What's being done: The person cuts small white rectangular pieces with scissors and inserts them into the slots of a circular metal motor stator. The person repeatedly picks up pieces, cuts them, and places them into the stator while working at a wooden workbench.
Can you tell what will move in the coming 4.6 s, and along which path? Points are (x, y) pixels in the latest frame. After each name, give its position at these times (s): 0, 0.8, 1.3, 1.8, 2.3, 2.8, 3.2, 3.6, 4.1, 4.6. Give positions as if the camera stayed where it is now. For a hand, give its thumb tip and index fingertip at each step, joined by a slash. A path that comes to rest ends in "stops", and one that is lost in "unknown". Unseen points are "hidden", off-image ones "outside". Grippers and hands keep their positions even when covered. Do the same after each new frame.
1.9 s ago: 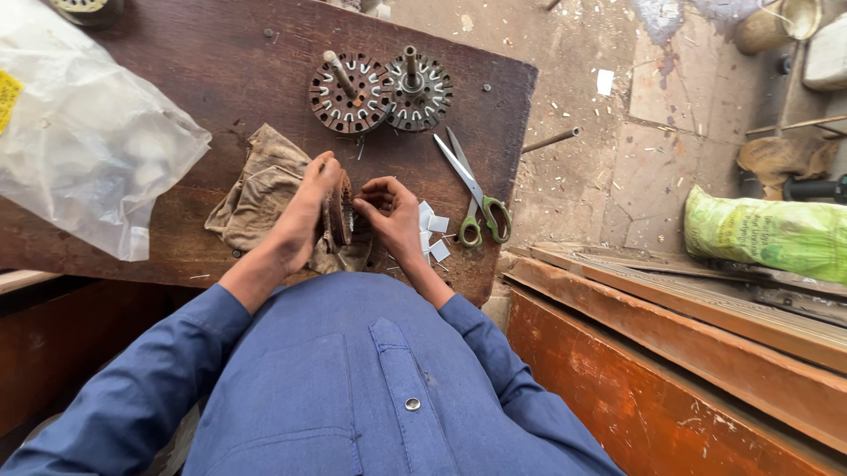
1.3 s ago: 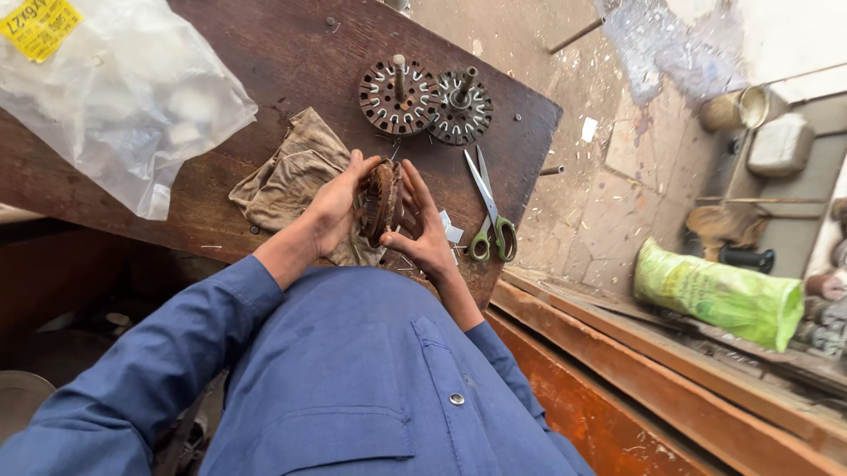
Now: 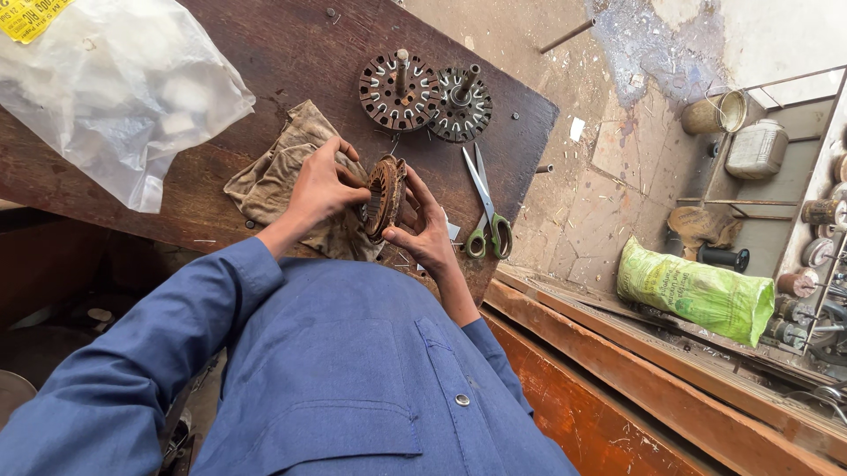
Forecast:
rusty circular motor stator: (384, 197) (382, 200) (382, 199) (382, 201) (382, 201) (382, 201) (381, 201) (382, 202) (379, 201) (354, 193)
left hand: (366, 193)/(351, 160) (358, 198)/(349, 161) (361, 196)/(351, 157) (365, 198)/(354, 154) (362, 198)/(352, 154) (361, 198)/(350, 154) (363, 199)/(346, 158) (365, 201)/(347, 159) (359, 194)/(343, 157) (342, 185)/(338, 182)
right hand: (384, 235)/(404, 167) (382, 237)/(405, 169) (382, 237)/(403, 169) (380, 238)/(401, 169) (381, 240)/(402, 171) (380, 242)/(402, 170) (378, 243)/(400, 171) (378, 243)/(400, 170) (376, 248)/(395, 167) (384, 210)/(399, 157)

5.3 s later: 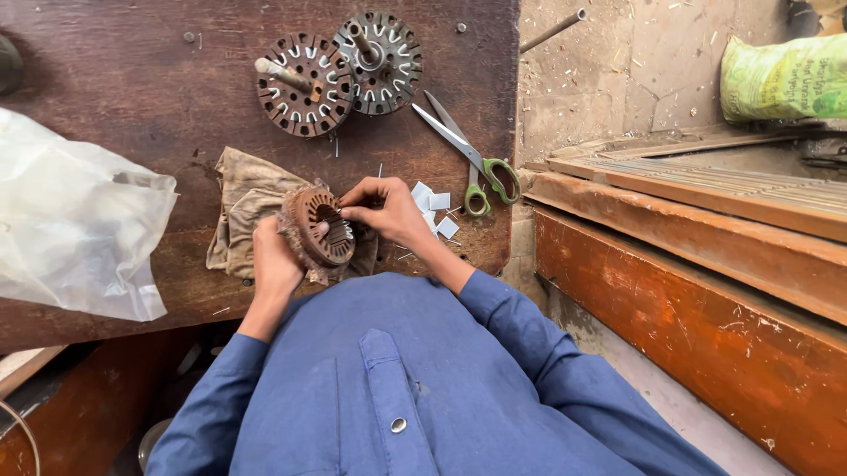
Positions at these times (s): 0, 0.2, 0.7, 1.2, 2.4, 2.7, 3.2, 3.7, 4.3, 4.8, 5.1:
rusty circular motor stator: (319, 229) (323, 227) (318, 224) (322, 223) (317, 224) (315, 225) (313, 224) (312, 214) (312, 218) (312, 217) (346, 204)
left hand: (325, 225)/(317, 216) (312, 226)/(315, 214) (324, 219)/(321, 213) (323, 224)/(318, 214) (319, 225)/(298, 217) (314, 222)/(298, 215) (309, 219)/(297, 211) (313, 208)/(312, 205) (306, 214)/(309, 207) (305, 213)/(308, 202) (323, 211)/(325, 195)
right hand: (345, 214)/(344, 206) (346, 213)/(350, 206) (344, 209)/(348, 202) (346, 209)/(349, 201) (345, 208)/(348, 200) (344, 207)/(348, 199) (345, 205)/(343, 196) (340, 199)/(341, 193) (339, 202)/(346, 197) (341, 200)/(343, 194) (367, 189)/(357, 163)

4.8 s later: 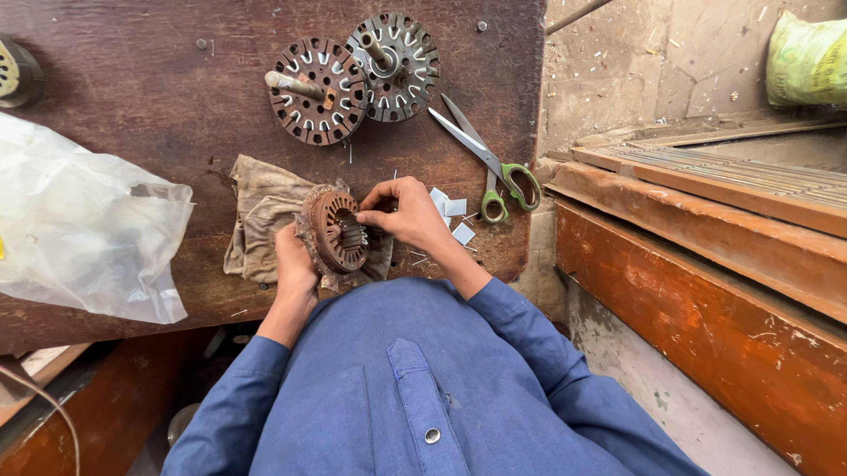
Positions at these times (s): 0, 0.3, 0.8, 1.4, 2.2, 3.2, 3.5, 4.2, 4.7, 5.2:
rusty circular motor stator: (335, 231) (369, 222) (370, 219) (367, 222) (372, 222) (256, 319) (168, 401) outside outside outside
green-handled scissors: (492, 161) (492, 161) (492, 161) (492, 161) (492, 161) (456, 123) (471, 207) outside outside outside
left hand: (329, 228)/(331, 215) (346, 227)/(348, 210) (348, 221)/(347, 211) (354, 214)/(356, 208) (348, 213)/(349, 208) (94, 336)/(235, 339) (24, 450)/(141, 435) outside outside outside
right hand: (364, 215)/(366, 208) (390, 211)/(379, 182) (384, 214)/(383, 171) (378, 216)/(374, 173) (373, 223)/(379, 172) (470, 150)/(478, 141) (475, 190)/(463, 169) outside outside outside

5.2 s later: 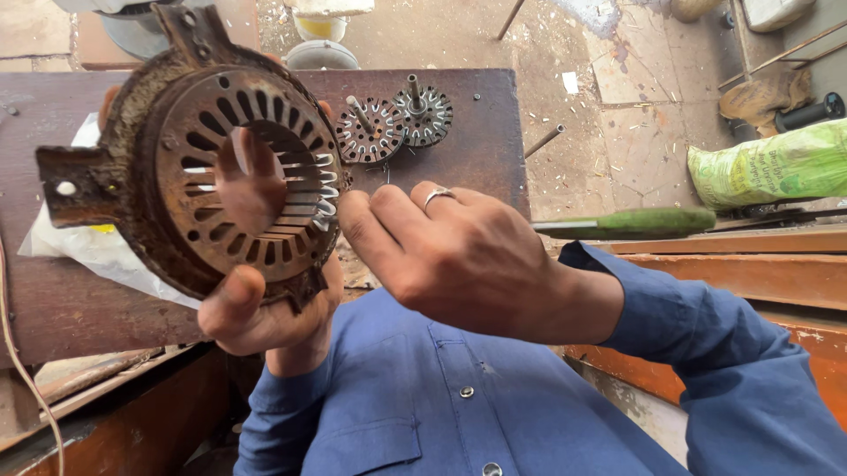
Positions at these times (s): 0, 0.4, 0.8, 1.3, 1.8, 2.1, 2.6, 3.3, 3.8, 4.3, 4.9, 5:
rusty circular motor stator: (225, 176) (207, 172) (203, 165) (218, 160) (180, 147) (220, 154) (240, 134) (374, 162) (408, 196) (369, 231) (343, 242) (345, 242)
green-handled scissors: (549, 229) (544, 240) (541, 248) (531, 236) (564, 245) (550, 235) (548, 229) (504, 196) stops
left hand: (240, 275)/(214, 139) (250, 271)/(230, 135) (245, 271)/(221, 129) (210, 262)/(199, 140) (151, 285)/(75, 116) (207, 290)/(143, 95) (237, 271)/(241, 126) (293, 202)/(325, 143) (343, 203)/(359, 175) (346, 221)/(340, 207) (302, 241)/(315, 219) (303, 241)/(315, 220)
right hand: (381, 239)/(359, 191) (381, 244)/(357, 208) (378, 241)/(366, 222) (360, 241)/(363, 233) (406, 251)/(374, 199) (393, 254)/(377, 211) (410, 225)/(398, 208) (453, 149)/(458, 136) (407, 166)/(413, 165) (361, 254)/(379, 227) (378, 264)/(374, 251) (372, 259)/(372, 255)

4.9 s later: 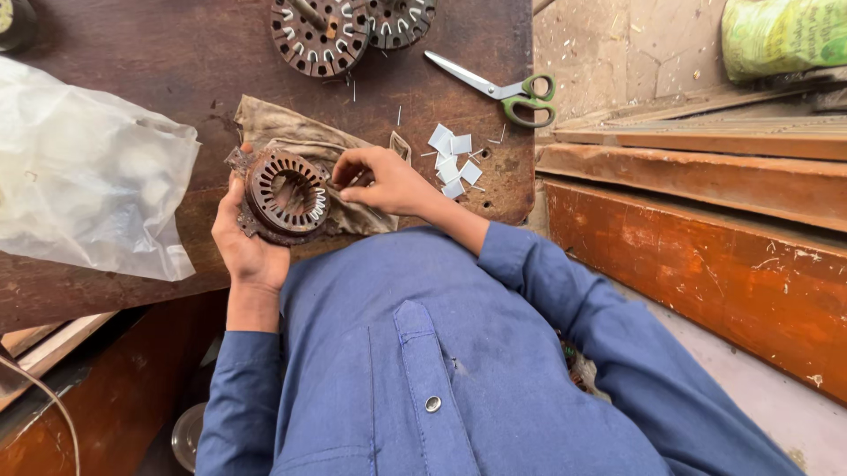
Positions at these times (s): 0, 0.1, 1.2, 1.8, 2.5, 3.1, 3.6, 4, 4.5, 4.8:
rusty circular motor stator: (285, 194) (286, 195) (302, 189) (305, 198) (333, 212) (258, 186) (258, 186) (258, 186) (252, 188) (234, 189)
small white insulation piece: (461, 144) (461, 144) (461, 144) (461, 144) (476, 154) (357, 162) (342, 161) (325, 159) (328, 173) (326, 176)
left hand: (233, 183)/(249, 148) (235, 185)/(249, 149) (254, 183)/(283, 170) (255, 189)/(282, 175) (307, 192)/(310, 158) (358, 162)/(356, 155) (336, 157)/(344, 152) (319, 157)/(322, 153) (274, 155)/(257, 125) (270, 153)/(258, 127)
right hand: (344, 198)/(338, 181) (336, 191)/(336, 184) (336, 186)/(340, 187) (338, 192)/(339, 188) (471, 161)/(477, 138) (375, 174)/(371, 172) (371, 168)/(353, 158) (357, 164)/(351, 159) (340, 174)/(340, 173) (333, 186)/(336, 182)

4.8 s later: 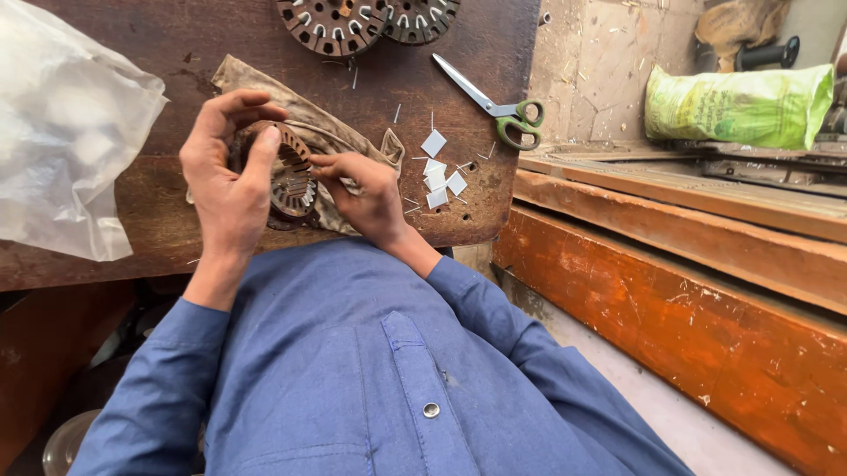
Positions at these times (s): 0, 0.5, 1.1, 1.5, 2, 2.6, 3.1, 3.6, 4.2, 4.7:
rusty circular motor stator: (282, 175) (254, 191) (227, 197) (222, 198) (220, 191) (231, 191) (196, 210) (278, 175) (279, 177) (254, 179)
left hand: (270, 130)/(264, 97) (264, 132)/(259, 106) (275, 136)/(275, 112) (273, 134)/(273, 113) (280, 131)/(280, 114) (275, 123)/(283, 114) (235, 124)/(304, 96) (312, 178)/(313, 175) (326, 172)/(317, 182) (166, 133)/(261, 115)
right hand: (320, 177)/(325, 173) (325, 185)/(313, 171) (330, 180)/(333, 172) (328, 176)/(336, 173) (320, 174)/(331, 169) (321, 173)/(329, 163) (317, 250)/(333, 135) (338, 196)/(345, 111) (335, 192)/(338, 107) (349, 175)/(353, 138)

